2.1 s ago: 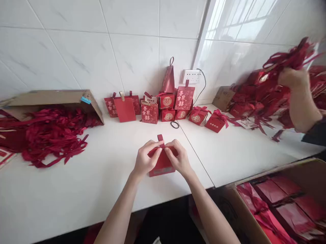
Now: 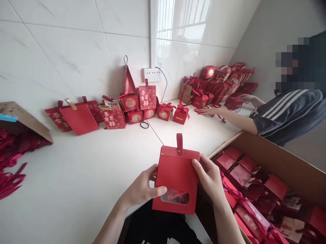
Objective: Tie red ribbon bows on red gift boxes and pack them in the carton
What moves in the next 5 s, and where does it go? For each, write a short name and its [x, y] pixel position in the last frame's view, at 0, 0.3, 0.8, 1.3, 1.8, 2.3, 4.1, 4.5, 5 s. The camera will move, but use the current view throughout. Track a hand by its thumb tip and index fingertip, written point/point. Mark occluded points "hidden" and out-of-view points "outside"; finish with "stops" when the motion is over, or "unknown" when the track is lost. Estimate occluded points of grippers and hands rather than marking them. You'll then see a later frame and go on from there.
red gift box with clear window and loop handle: [176, 180] [192, 188] [204, 198] [209, 179] [300, 205] [304, 213] hidden hidden hidden
red and cream gift box with cartoon couple: hidden hidden hidden hidden hidden hidden [85, 143] [97, 143] [124, 168]
left hand: [168, 188]/[170, 169] [183, 196]/[186, 177] [193, 203]/[194, 179] [203, 192]/[196, 171] [232, 204]/[227, 195] [225, 200]/[223, 196] [72, 148]/[50, 145] [89, 135]/[91, 136] [119, 154]/[119, 149]
right hand: [192, 160]/[186, 156] [207, 161]/[205, 164] [215, 164]/[210, 167] [241, 221]/[237, 184] outside/[310, 222] outside [231, 150]/[230, 152] [149, 160]/[146, 156] [129, 154]/[131, 158]

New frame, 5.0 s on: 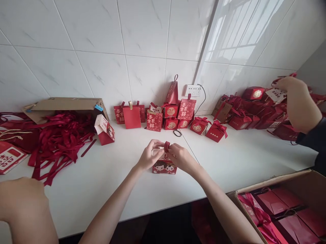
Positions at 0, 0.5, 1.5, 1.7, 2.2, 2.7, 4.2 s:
red and cream gift box with cartoon couple: [165, 163] [164, 162] [164, 162] [164, 163] [164, 163] [173, 159] [210, 173]
left hand: [164, 149]/[162, 145] [167, 148]/[171, 146] [163, 150]/[170, 139] [163, 151]/[171, 139] [163, 151]/[168, 137] [167, 171]/[157, 147] [190, 189]/[186, 161]
right hand: [169, 152]/[170, 156] [171, 152]/[166, 151] [169, 152]/[166, 152] [168, 152]/[167, 153] [168, 151]/[167, 154] [193, 149]/[190, 150] [243, 198]/[231, 164]

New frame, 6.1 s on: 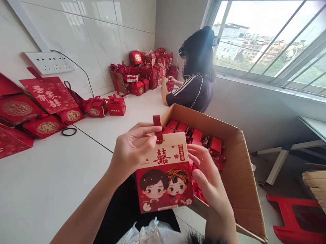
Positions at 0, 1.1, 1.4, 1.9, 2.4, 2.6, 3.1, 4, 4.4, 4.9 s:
red and cream gift box with cartoon couple: [164, 174] [164, 196] [163, 194] [162, 195] [161, 192] [160, 191] [153, 190] [154, 184] [155, 182] [152, 174]
left hand: [157, 135]/[162, 131] [157, 153]/[168, 141] [158, 150]/[166, 139] [156, 152]/[165, 139] [155, 152]/[165, 139] [152, 151]/[164, 140] [151, 150]/[160, 139] [144, 154]/[158, 138] [144, 154]/[159, 138] [139, 149]/[151, 134]
right hand: [191, 167]/[185, 148] [166, 153]/[167, 153] [165, 152]/[163, 147] [165, 153]/[164, 138] [165, 154]/[163, 137] [164, 154]/[162, 137] [159, 150]/[157, 136] [165, 141]/[158, 137] [166, 141]/[158, 137] [189, 148]/[177, 144]

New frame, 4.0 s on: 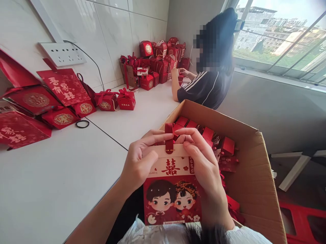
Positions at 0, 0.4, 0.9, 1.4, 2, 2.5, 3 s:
red and cream gift box with cartoon couple: [172, 187] [173, 185] [168, 175] [172, 173] [234, 160] [241, 152] [228, 158]
left hand: [160, 154]/[175, 137] [160, 153]/[176, 137] [153, 147]/[167, 133] [155, 142]/[166, 129] [173, 158]/[176, 156] [173, 159]/[174, 161] [172, 159]/[172, 161]
right hand: [184, 141]/[175, 136] [184, 141]/[175, 136] [206, 149]/[191, 143] unknown

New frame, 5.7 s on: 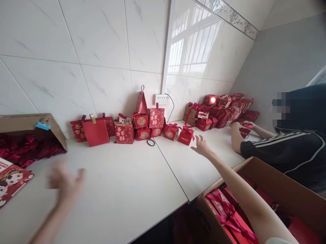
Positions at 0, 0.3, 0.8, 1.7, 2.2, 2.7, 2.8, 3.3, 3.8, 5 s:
red gift box with ribbon bow and gold lettering: [185, 136] [185, 137] [148, 162] [130, 193] stops
left hand: [104, 165]/[100, 156] [131, 179]/[134, 169] [130, 174]/[126, 163] [117, 198]/[121, 200] [130, 184]/[129, 184] [129, 186]/[133, 189] [130, 186]/[134, 189] [130, 186]/[134, 189] [131, 186]/[136, 188] [117, 187]/[110, 201]
right hand: [192, 147]/[194, 137] [185, 138]/[189, 127] [146, 166]/[157, 146] [147, 188]/[149, 199] [119, 216]/[122, 233] [126, 228]/outside [141, 208]/[144, 230] [138, 205]/[144, 212] [145, 178]/[153, 189] [144, 181]/[148, 191]

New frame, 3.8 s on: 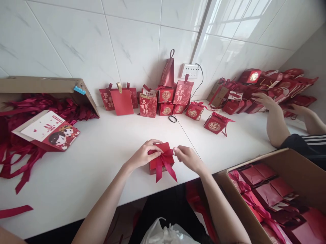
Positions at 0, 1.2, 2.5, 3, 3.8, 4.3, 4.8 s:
red gift box with ribbon bow and gold lettering: [161, 159] [160, 158] [195, 161] [273, 189] [323, 213] outside outside
left hand: [161, 151]/[164, 154] [150, 150]/[144, 160] [187, 180]/[190, 187] [224, 169]/[224, 171] [297, 203]/[285, 223] [315, 206]/[295, 201] outside
right hand: [175, 147]/[180, 157] [172, 150]/[174, 158] [186, 176]/[216, 150] [286, 187]/[246, 175] [303, 221]/outside [291, 230]/outside outside

